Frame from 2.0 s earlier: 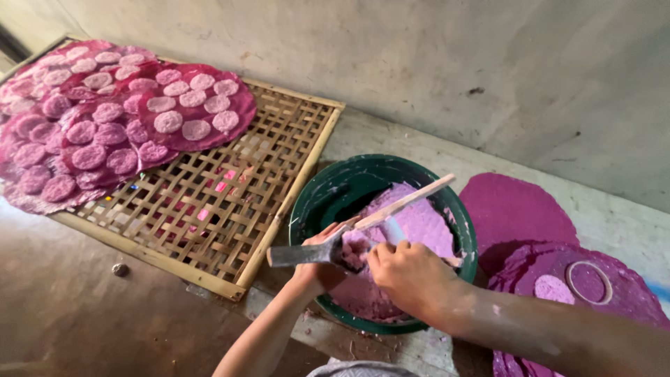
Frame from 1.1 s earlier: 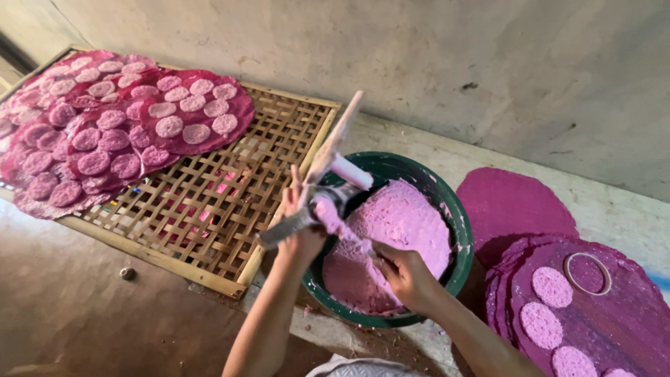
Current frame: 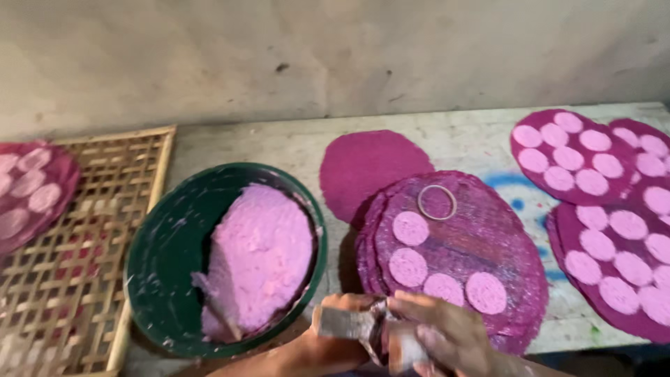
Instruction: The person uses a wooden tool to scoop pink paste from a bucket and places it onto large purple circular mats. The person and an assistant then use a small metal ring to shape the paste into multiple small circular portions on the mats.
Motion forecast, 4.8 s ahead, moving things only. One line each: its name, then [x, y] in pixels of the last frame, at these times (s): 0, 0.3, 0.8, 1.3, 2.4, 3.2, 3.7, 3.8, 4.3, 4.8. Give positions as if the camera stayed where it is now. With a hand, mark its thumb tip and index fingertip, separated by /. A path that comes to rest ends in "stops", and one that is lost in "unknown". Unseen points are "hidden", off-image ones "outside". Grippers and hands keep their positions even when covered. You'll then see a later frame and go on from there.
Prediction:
two-handled dough press with brass barrel: [379, 333] [452, 275] [554, 281] [546, 266] [500, 269] [441, 244] [420, 241] [426, 240] [416, 234] [428, 235]
small metal ring: [437, 202] [437, 202] [437, 202] [437, 202] [411, 259] [401, 261] stops
stack of purple mesh mats: [452, 257] [452, 257] [437, 262] [445, 269] [451, 259] stops
left hand: [386, 338]/[389, 310] [435, 293]/[452, 268] [388, 202]/[380, 192] [388, 276]/[382, 261] [428, 278]/[415, 247] [353, 196]/[374, 183] [341, 190]/[354, 190] [351, 192]/[364, 192] [342, 176]/[361, 179] [360, 176]/[376, 183]
right hand: [413, 360]/[415, 323] [489, 349]/[464, 287] [527, 355]/[524, 299] [513, 337]/[510, 284] [505, 341]/[493, 308] [501, 256]/[499, 269] [463, 246]/[464, 292] [466, 246]/[468, 291] [454, 251]/[459, 281] [469, 251]/[473, 285]

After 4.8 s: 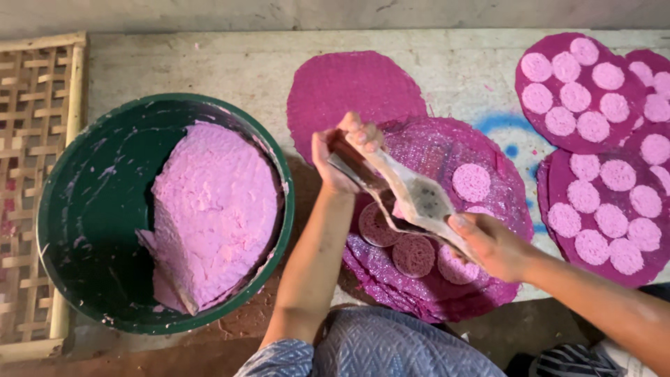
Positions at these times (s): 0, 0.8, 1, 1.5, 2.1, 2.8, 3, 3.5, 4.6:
two-handled dough press with brass barrel: [410, 201] [520, 223] [567, 244] [619, 280] [478, 207] [469, 197] [461, 200] [474, 200] [577, 251]
small metal ring: [379, 225] [390, 225] [399, 220] [448, 220] [446, 220] [446, 220] [446, 220] [446, 220] [426, 191]
left hand: [329, 129]/[350, 139] [392, 252]/[396, 190] [397, 249]/[400, 184] [446, 246]/[457, 184] [387, 129]/[414, 146] [390, 123]/[411, 139] [386, 125]/[407, 141] [404, 125]/[422, 139] [432, 224]/[422, 162]
right hand: [456, 219]/[456, 251] [583, 291]/[511, 252] [622, 322]/[552, 262] [669, 363]/[594, 281] [518, 217]/[517, 261] [503, 212]/[503, 235] [497, 218]/[497, 248] [513, 211]/[513, 239] [609, 300]/[546, 278]

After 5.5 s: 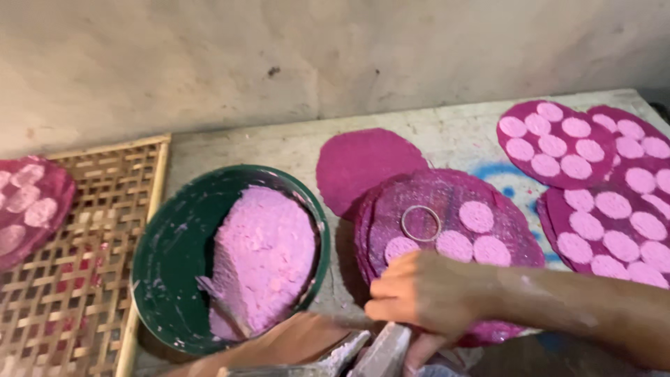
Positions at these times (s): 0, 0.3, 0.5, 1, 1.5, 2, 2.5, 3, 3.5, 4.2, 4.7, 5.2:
two-handled dough press with brass barrel: [366, 356] [297, 364] [194, 333] [133, 272] [141, 289] [145, 287] [171, 281] [198, 279] [189, 275] [140, 270] [124, 246] [296, 282]
wooden-handled spatula: [225, 309] [225, 309] [225, 309] [225, 309] [231, 261] [254, 299] [248, 262] [190, 294] [185, 278] [223, 265] [236, 284] [226, 311]
left hand: [343, 360]/[349, 350] [254, 358]/[261, 348] [188, 352]/[200, 336] [156, 282]/[152, 273] [164, 280]/[134, 265] [166, 279]/[138, 263] [186, 281]/[156, 252] [204, 295]/[187, 260] [198, 272]/[184, 241] [151, 266]/[138, 268] [150, 267]/[138, 248] [299, 312]/[299, 281]
right hand: outside/[396, 320] outside/[351, 366] [282, 333]/[303, 312] [205, 291]/[211, 273] [236, 263]/[239, 263] [278, 287]/[260, 297] [294, 264]/[286, 266] [202, 288]/[186, 285] [204, 286]/[192, 276] [254, 280]/[246, 265] [278, 298]/[263, 279] [344, 238]/[329, 177]

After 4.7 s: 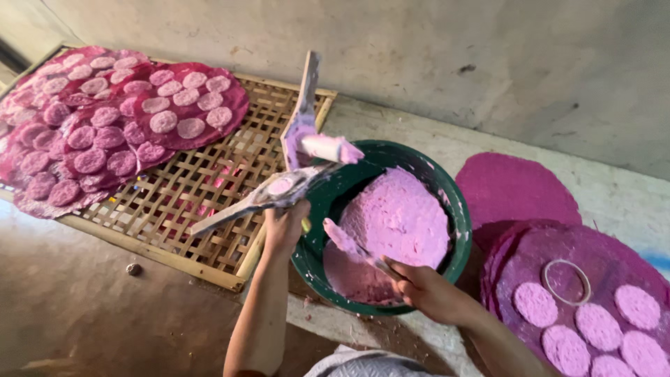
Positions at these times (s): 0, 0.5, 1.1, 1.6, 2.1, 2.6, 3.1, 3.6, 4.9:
two-handled dough press with brass barrel: [293, 176] [482, 288] [593, 368] outside [640, 346] [601, 277] [606, 282] [591, 280] outside
wooden-handled spatula: [361, 251] [344, 271] stops
small metal ring: [566, 282] [566, 282] [566, 282] [559, 291] [560, 295] [560, 295] [560, 295] [560, 295] [585, 298]
left hand: [306, 202]/[301, 182] [449, 312]/[459, 284] outside/[590, 361] [548, 314]/[553, 301] [573, 230]/[642, 236] [531, 203]/[542, 205] [524, 208]/[542, 215] [521, 200]/[540, 206] [565, 318]/[581, 263]
right hand: [400, 284]/[387, 259] [604, 280]/[590, 208] outside/[620, 343] outside outside [654, 302]/[644, 354] [655, 303]/[667, 351] [634, 305]/[624, 347] outside

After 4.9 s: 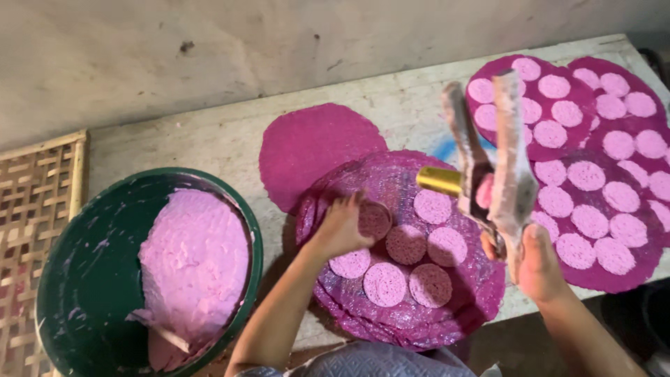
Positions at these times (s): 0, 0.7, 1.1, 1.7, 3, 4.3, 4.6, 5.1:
two-handled dough press with brass barrel: [492, 188] [461, 195] [397, 171] [397, 164] [429, 157] [523, 210] [528, 218] [506, 217]
small metal ring: [372, 220] [393, 191] [393, 191] [393, 191] [396, 194] [400, 190] [363, 180] [355, 183]
left hand: [373, 243]/[368, 185] [392, 147]/[412, 132] [316, 130]/[343, 137] [328, 126]/[347, 136] [373, 154]/[392, 172] [409, 212]/[392, 162] [377, 204]/[346, 150] [361, 196]/[336, 149]
right hand: [540, 227]/[482, 218] [506, 212]/[480, 244] [430, 173]/[450, 208] [430, 170]/[434, 182] [463, 166]/[466, 196] [540, 251]/[498, 256] [543, 257]/[503, 260] [527, 259]/[486, 262]

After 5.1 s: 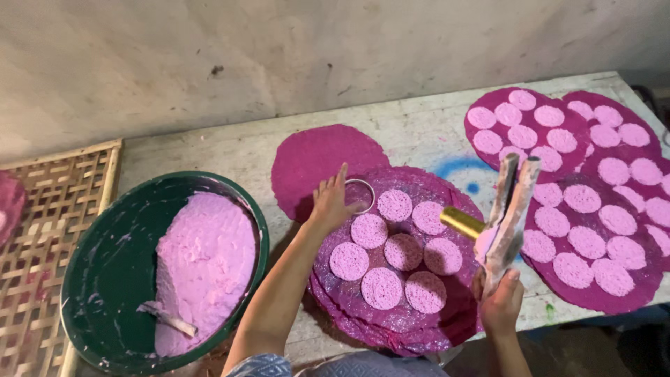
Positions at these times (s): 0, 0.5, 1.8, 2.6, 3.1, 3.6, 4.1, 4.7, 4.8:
two-handled dough press with brass barrel: [498, 230] [429, 224] [42, 318] [43, 290] [17, 289] [88, 296] [48, 295] [76, 264] [71, 262]
wooden-handled spatula: [170, 318] [170, 318] [170, 318] [138, 279] [161, 305] [123, 271] [105, 265] [141, 267] [128, 270]
left hand: [361, 207]/[339, 163] [368, 233]/[371, 184] [33, 367]/[67, 337] [61, 293]/[41, 281] [32, 285]/[11, 273] [104, 307]/[74, 260] [65, 296]/[48, 279] [93, 271]/[64, 247] [87, 269]/[55, 247]
right hand: [519, 270]/[481, 275] [446, 263]/[435, 266] [99, 205]/[62, 202] [159, 272]/[166, 266] [165, 302]/[158, 315] [142, 261]/[129, 256] [130, 272]/[127, 254] [165, 277]/[162, 257] [159, 288]/[155, 268]

